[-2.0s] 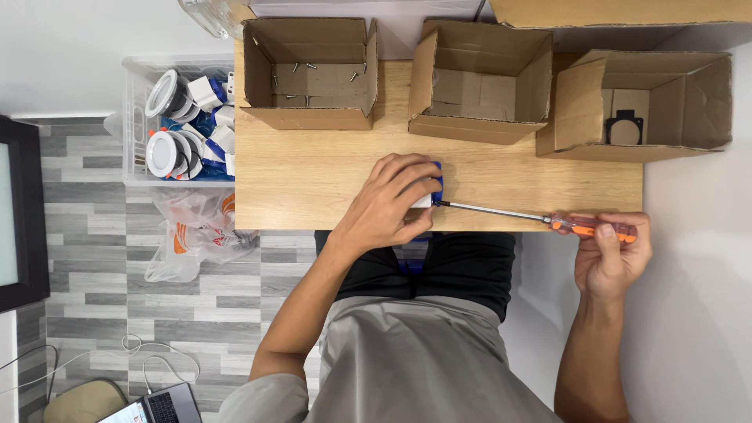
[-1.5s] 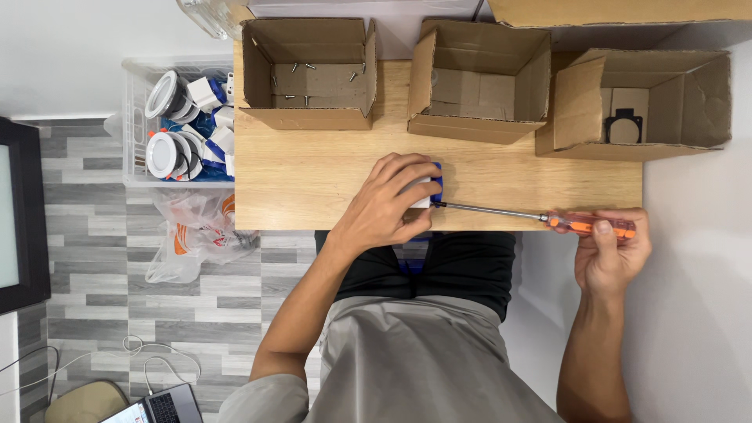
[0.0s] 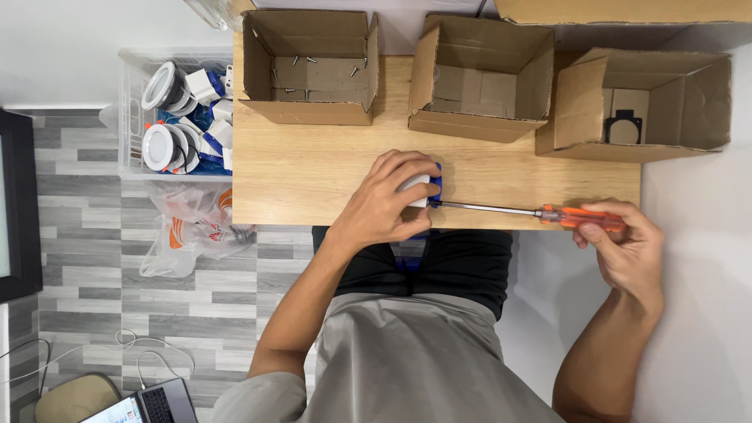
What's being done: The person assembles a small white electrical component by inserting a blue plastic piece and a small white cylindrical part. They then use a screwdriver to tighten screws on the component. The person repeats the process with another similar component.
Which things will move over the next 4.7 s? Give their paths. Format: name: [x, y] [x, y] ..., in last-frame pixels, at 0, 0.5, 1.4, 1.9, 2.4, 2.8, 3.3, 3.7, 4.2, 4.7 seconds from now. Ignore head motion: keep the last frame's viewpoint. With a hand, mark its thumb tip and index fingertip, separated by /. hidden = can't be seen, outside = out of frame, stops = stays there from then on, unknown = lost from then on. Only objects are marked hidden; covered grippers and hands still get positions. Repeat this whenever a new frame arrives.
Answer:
right hand: [584, 224]/[587, 210] [570, 233]/[584, 217] [576, 228]/[593, 204] [583, 217]/[584, 205] [578, 236]/[595, 216] [585, 217]/[579, 212] [573, 234]/[581, 207] [584, 218]/[579, 215] [584, 241]/[603, 207] [581, 228]/[589, 206]

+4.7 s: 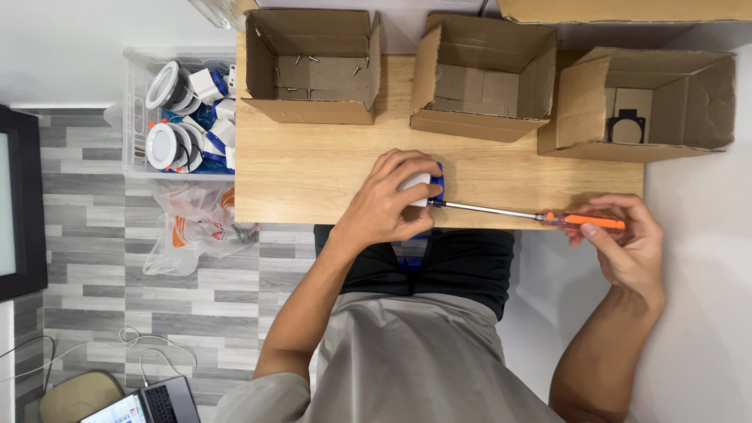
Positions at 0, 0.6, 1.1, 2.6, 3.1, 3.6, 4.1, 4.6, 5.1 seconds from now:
orange-handled screwdriver: [533, 216] [531, 221] [535, 217] [550, 215] [557, 216] [555, 181] [548, 182] [534, 181] [528, 174]
small metal screw: hidden hidden hidden [437, 203] [438, 219] [359, 171] [330, 59] hidden hidden
left hand: [425, 203]/[437, 193] [423, 202]/[436, 193] [425, 203]/[435, 193] [432, 201]/[433, 202] [430, 214]/[429, 214] [350, 169]/[350, 167] [327, 59]/[323, 63] [400, 147]/[391, 148] [427, 174]/[428, 158]
right hand: [584, 227]/[591, 206] [584, 219]/[572, 222] [575, 240]/[595, 216] [599, 245]/[626, 245] [614, 243]/[641, 244] [605, 206]/[629, 206] [589, 204]/[611, 202] [569, 200]/[581, 199] [488, 203]/[507, 185]

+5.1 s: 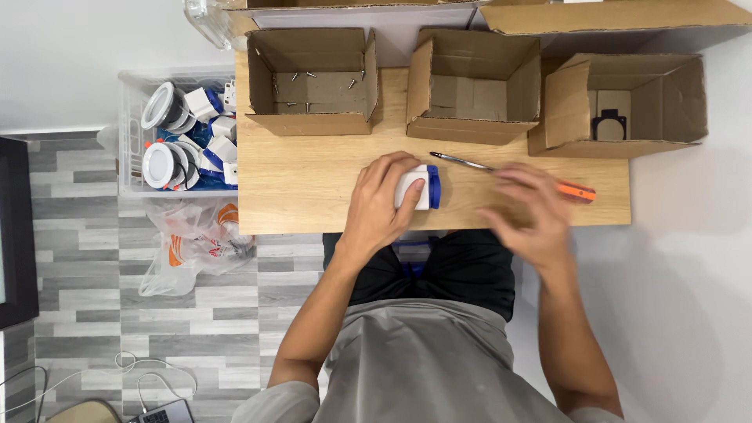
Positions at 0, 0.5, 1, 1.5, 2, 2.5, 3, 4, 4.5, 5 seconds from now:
white socket housing: [411, 188] [411, 187] [354, 174] [343, 172] stops
blue socket piece with black core: [434, 187] [433, 187] [435, 189] [449, 194] [450, 199] [462, 200] [443, 219] [448, 192] [416, 185] [410, 187]
black rubber gasket: hidden hidden [438, 190] [447, 195] [447, 198] [452, 205] [595, 143] [596, 113] hidden hidden
left hand: [419, 180]/[419, 165] [408, 178]/[418, 159] [353, 164]/[357, 150] [448, 180]/[458, 171] [447, 175]/[462, 172] [445, 184]/[465, 181] [589, 141]/[624, 146] [472, 218]/[447, 152] [436, 203]/[435, 169] [434, 198]/[417, 172]
right hand: [478, 204]/[495, 187] [419, 208]/[429, 162] [423, 204]/[441, 158] [432, 206]/[461, 164] [433, 209]/[465, 167] [438, 213]/[466, 175] [427, 215]/[452, 193] [436, 204]/[457, 171] [506, 200]/[530, 177] [517, 193]/[523, 176]

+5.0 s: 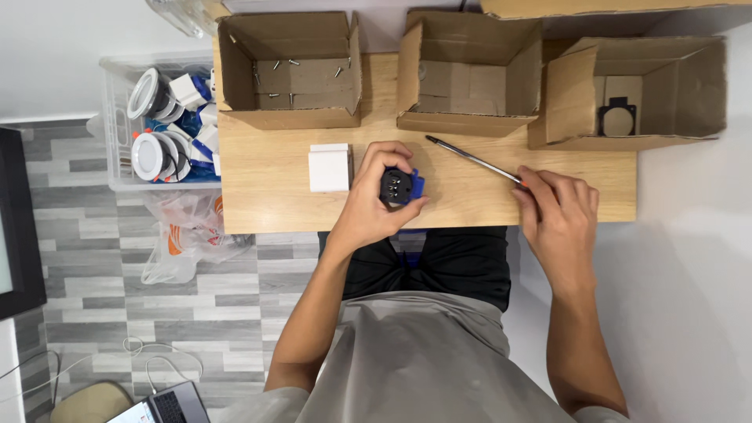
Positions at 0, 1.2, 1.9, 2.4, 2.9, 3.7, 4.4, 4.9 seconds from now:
orange-handled screwdriver: [512, 177] [475, 236] [463, 241] [465, 239] [463, 237] [459, 244] [461, 242] [457, 246]
blue socket piece with black core: [401, 186] [406, 193] [409, 199] stops
left hand: [426, 198]/[407, 170] [417, 205]/[420, 178] [410, 211]/[423, 192] [416, 206]/[426, 182] [418, 210]/[427, 184] stops
right hand: [514, 189]/[522, 172] [486, 254]/[473, 234] [478, 266]/[463, 237] [478, 260]/[461, 238] [476, 259]/[455, 236] [472, 264]/[454, 238] [479, 259]/[455, 238] [471, 261]/[447, 240]

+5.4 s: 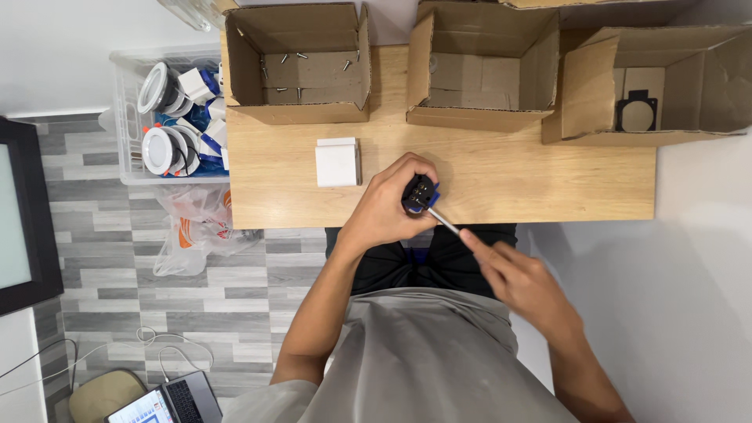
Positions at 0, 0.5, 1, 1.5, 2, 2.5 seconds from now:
orange-handled screwdriver: [468, 241] [518, 193] [497, 169] [489, 171] [507, 183] [507, 183]
blue socket piece with black core: [419, 195] [412, 169] [424, 165] [427, 167] [419, 169] [417, 169]
left hand: [427, 209]/[437, 182] [416, 192]/[422, 146] [444, 184]/[425, 148] [407, 151]/[438, 135] [393, 142]/[433, 127] [394, 138]/[432, 134]
right hand: [484, 258]/[462, 235] [524, 203]/[516, 185] [493, 181]/[493, 165] [483, 180]/[482, 162] [410, 198]/[415, 156] [409, 190]/[404, 155]

